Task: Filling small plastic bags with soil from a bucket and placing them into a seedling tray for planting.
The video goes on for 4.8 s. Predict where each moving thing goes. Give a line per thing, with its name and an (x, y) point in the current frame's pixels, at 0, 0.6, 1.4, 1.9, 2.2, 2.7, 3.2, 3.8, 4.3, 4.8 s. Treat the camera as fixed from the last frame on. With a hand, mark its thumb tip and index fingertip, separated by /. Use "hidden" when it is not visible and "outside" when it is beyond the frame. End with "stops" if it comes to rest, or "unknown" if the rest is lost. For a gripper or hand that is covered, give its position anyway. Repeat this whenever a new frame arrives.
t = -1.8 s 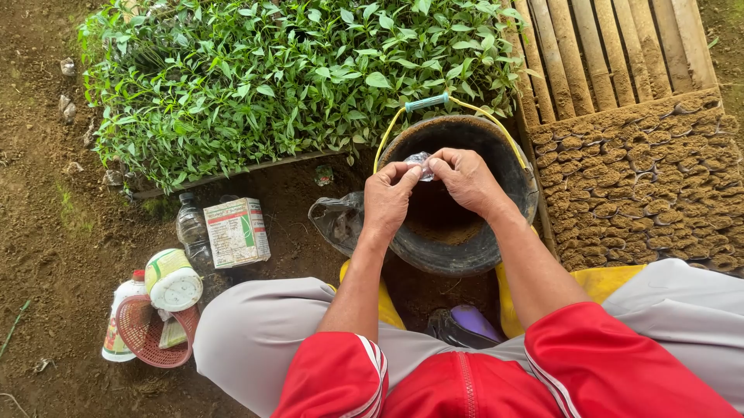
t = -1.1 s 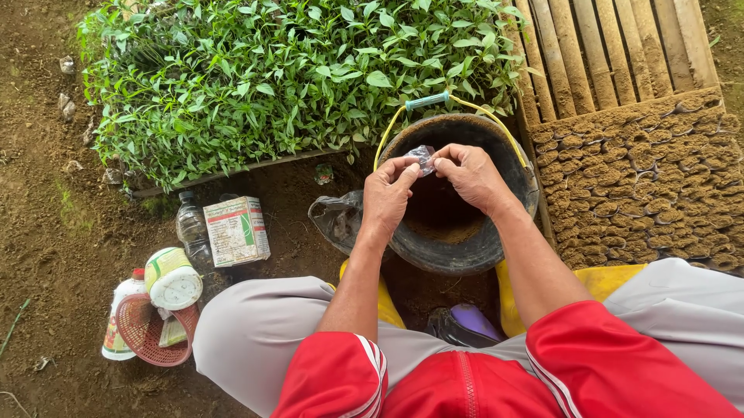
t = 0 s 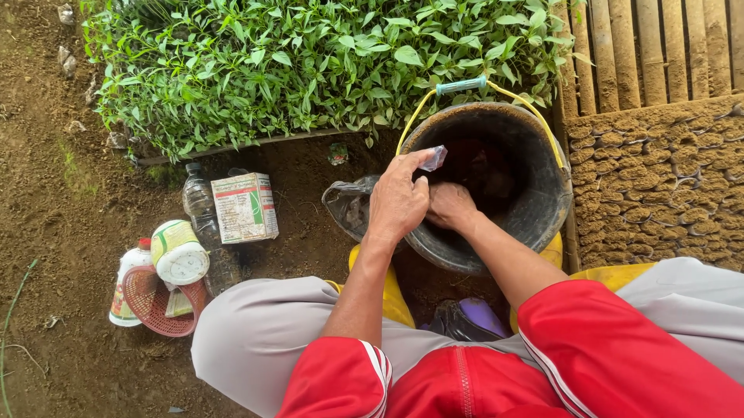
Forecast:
small clear plastic seedling bag: (432, 158) (443, 174) (448, 170) (451, 172) (457, 174) (452, 172) (453, 163) (452, 165) (445, 158) (457, 163)
left hand: (423, 183)/(435, 155) (425, 194)/(446, 175) (441, 194)/(455, 186) (439, 194)/(455, 184) (440, 188)/(453, 178) (438, 187)/(451, 175) (458, 193)/(445, 157) (472, 186)/(463, 151) (468, 178)/(461, 149) (474, 181)/(471, 154)
right hand: (426, 207)/(435, 202) (454, 175)/(453, 185) (478, 116)/(470, 146) (465, 129)/(461, 160) (485, 158)/(455, 164) (452, 188)/(444, 171) (443, 181)/(448, 166) (448, 179)/(444, 160) (482, 143)/(466, 140) (452, 223)/(457, 216)

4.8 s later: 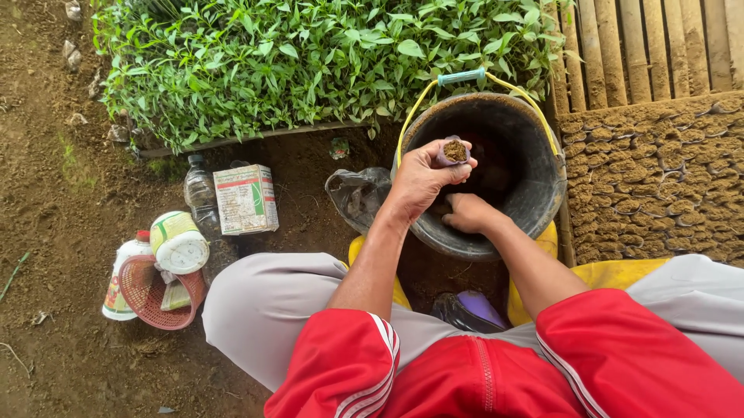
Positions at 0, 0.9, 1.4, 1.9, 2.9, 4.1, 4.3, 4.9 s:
small clear plastic seedling bag: (453, 153) (461, 160) (459, 162) (465, 156) (457, 152) (451, 150) (444, 155) (481, 123)
left hand: (470, 170)/(467, 145) (474, 173)/(475, 147) (477, 177)/(475, 152) (476, 176)/(473, 152) (472, 168)/(467, 144) (457, 173)/(451, 114) (452, 179)/(447, 109) (454, 182)/(438, 117)
right hand: (446, 219)/(450, 213) (526, 64)/(515, 95) (499, 82)/(493, 121) (490, 89)/(483, 126) (457, 120)/(461, 140) (460, 171)/(457, 142) (456, 177)/(455, 147) (490, 137)/(502, 110)

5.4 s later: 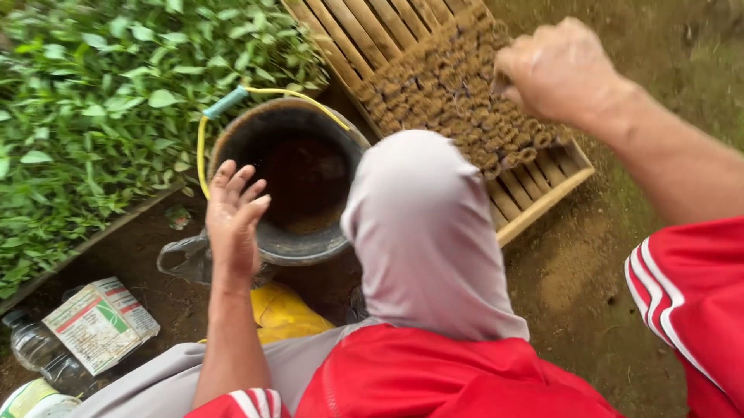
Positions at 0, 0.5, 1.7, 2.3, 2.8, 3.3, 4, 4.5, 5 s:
small clear plastic seedling bag: (501, 81) (471, 191) (462, 194) (454, 196) (454, 197) (455, 192) (460, 193) hidden hidden
left hand: (260, 206)/(231, 164) (268, 200)/(225, 163) (266, 202)/(213, 170) (265, 203)/(217, 173) (267, 203)/(221, 173) (268, 204)/(225, 173) (270, 204)/(230, 176) (273, 209)/(258, 189) (280, 194)/(262, 179)
right hand: (508, 91)/(519, 79) (477, 203)/(480, 194) (465, 200)/(467, 188) (469, 205)/(464, 208) (457, 225)/(458, 227) (473, 191)/(457, 185) (475, 207)/(469, 213) (513, 39)/(496, 25) (346, 177)/(339, 155)

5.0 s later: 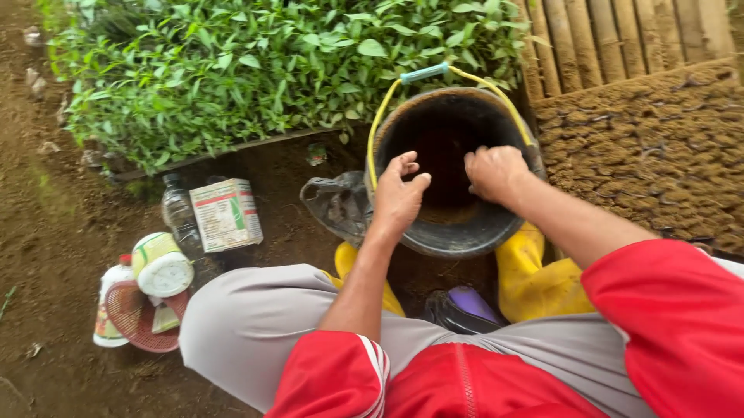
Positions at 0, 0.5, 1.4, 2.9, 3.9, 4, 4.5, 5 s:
small clear plastic seedling bag: hidden (455, 171) (446, 154) (446, 162) (421, 162) (421, 165) (427, 166) (430, 165)
left hand: (427, 179)/(414, 157) (425, 174)/(421, 158) (430, 170)/(429, 154) (444, 178)/(446, 153) (411, 186)/(422, 158) (411, 187)/(423, 160) (418, 191)/(432, 166) (423, 190)/(434, 171)
right hand: (477, 188)/(483, 165) (470, 168)/(468, 174) (459, 155)/(461, 159) (452, 154)/(455, 159) (422, 219)/(437, 218) (425, 217)/(435, 219) (462, 92)/(448, 113) (441, 108)/(439, 135)

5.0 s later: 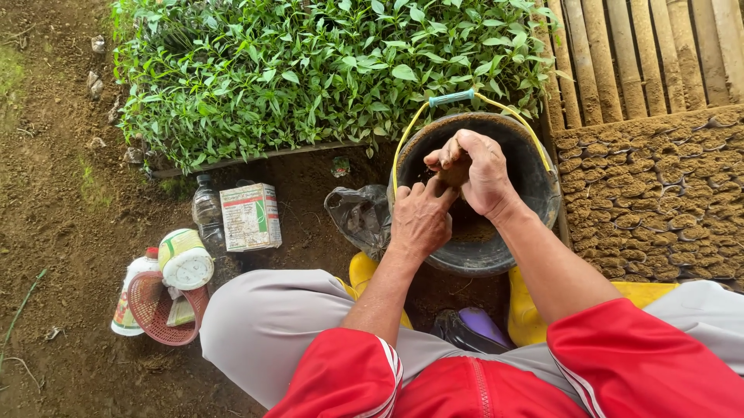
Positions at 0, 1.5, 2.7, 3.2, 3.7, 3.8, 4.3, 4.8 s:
small clear plastic seedling bag: (448, 186) (445, 168) (449, 181) (455, 181) (460, 183) (462, 185) (456, 174) (448, 171)
left hand: (440, 210)/(451, 192) (428, 197)/(426, 167) (467, 198)/(464, 172) (473, 197)/(467, 171) (475, 200)/(471, 175) (474, 200)/(467, 177) (471, 195)/(466, 172) (467, 188)/(461, 164)
right hand: (462, 133)/(459, 158) (444, 184)/(444, 170) (448, 236)/(463, 232) (476, 153)/(476, 175) (495, 96)/(483, 133) (483, 107)/(478, 145) (466, 146)/(444, 159) (474, 170)/(465, 162)

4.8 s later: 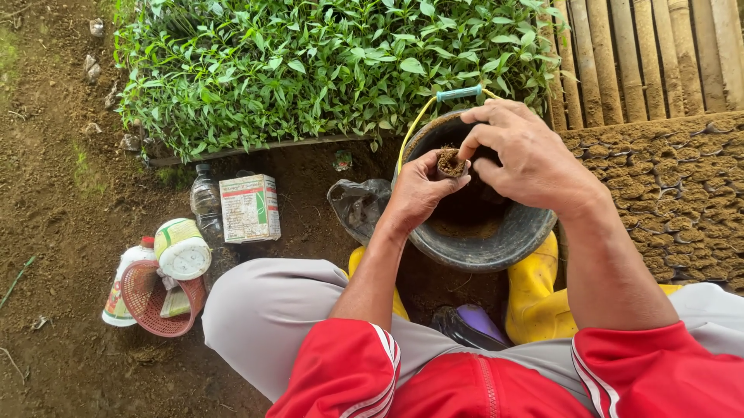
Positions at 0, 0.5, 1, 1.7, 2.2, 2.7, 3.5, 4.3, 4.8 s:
small clear plastic seedling bag: (451, 165) (452, 166) (454, 165) (443, 156) (446, 159) (452, 169) (624, 75) (641, 296) (622, 279)
left hand: (470, 183)/(464, 158) (467, 180)/(464, 158) (467, 183)/(466, 156) (458, 166)/(457, 144) (465, 174)/(455, 135) (460, 188)/(453, 131) (457, 182)/(443, 133) (453, 180)/(445, 138) (452, 187)/(442, 143)
right hand: (480, 164)/(471, 155) (454, 183)/(460, 167) (573, 101)/(545, 63) (489, 160)/(441, 148) (475, 169)/(451, 134) (463, 183)/(462, 163) (632, 92)/(642, 72) (643, 309)/(653, 299) (623, 284)/(625, 279)

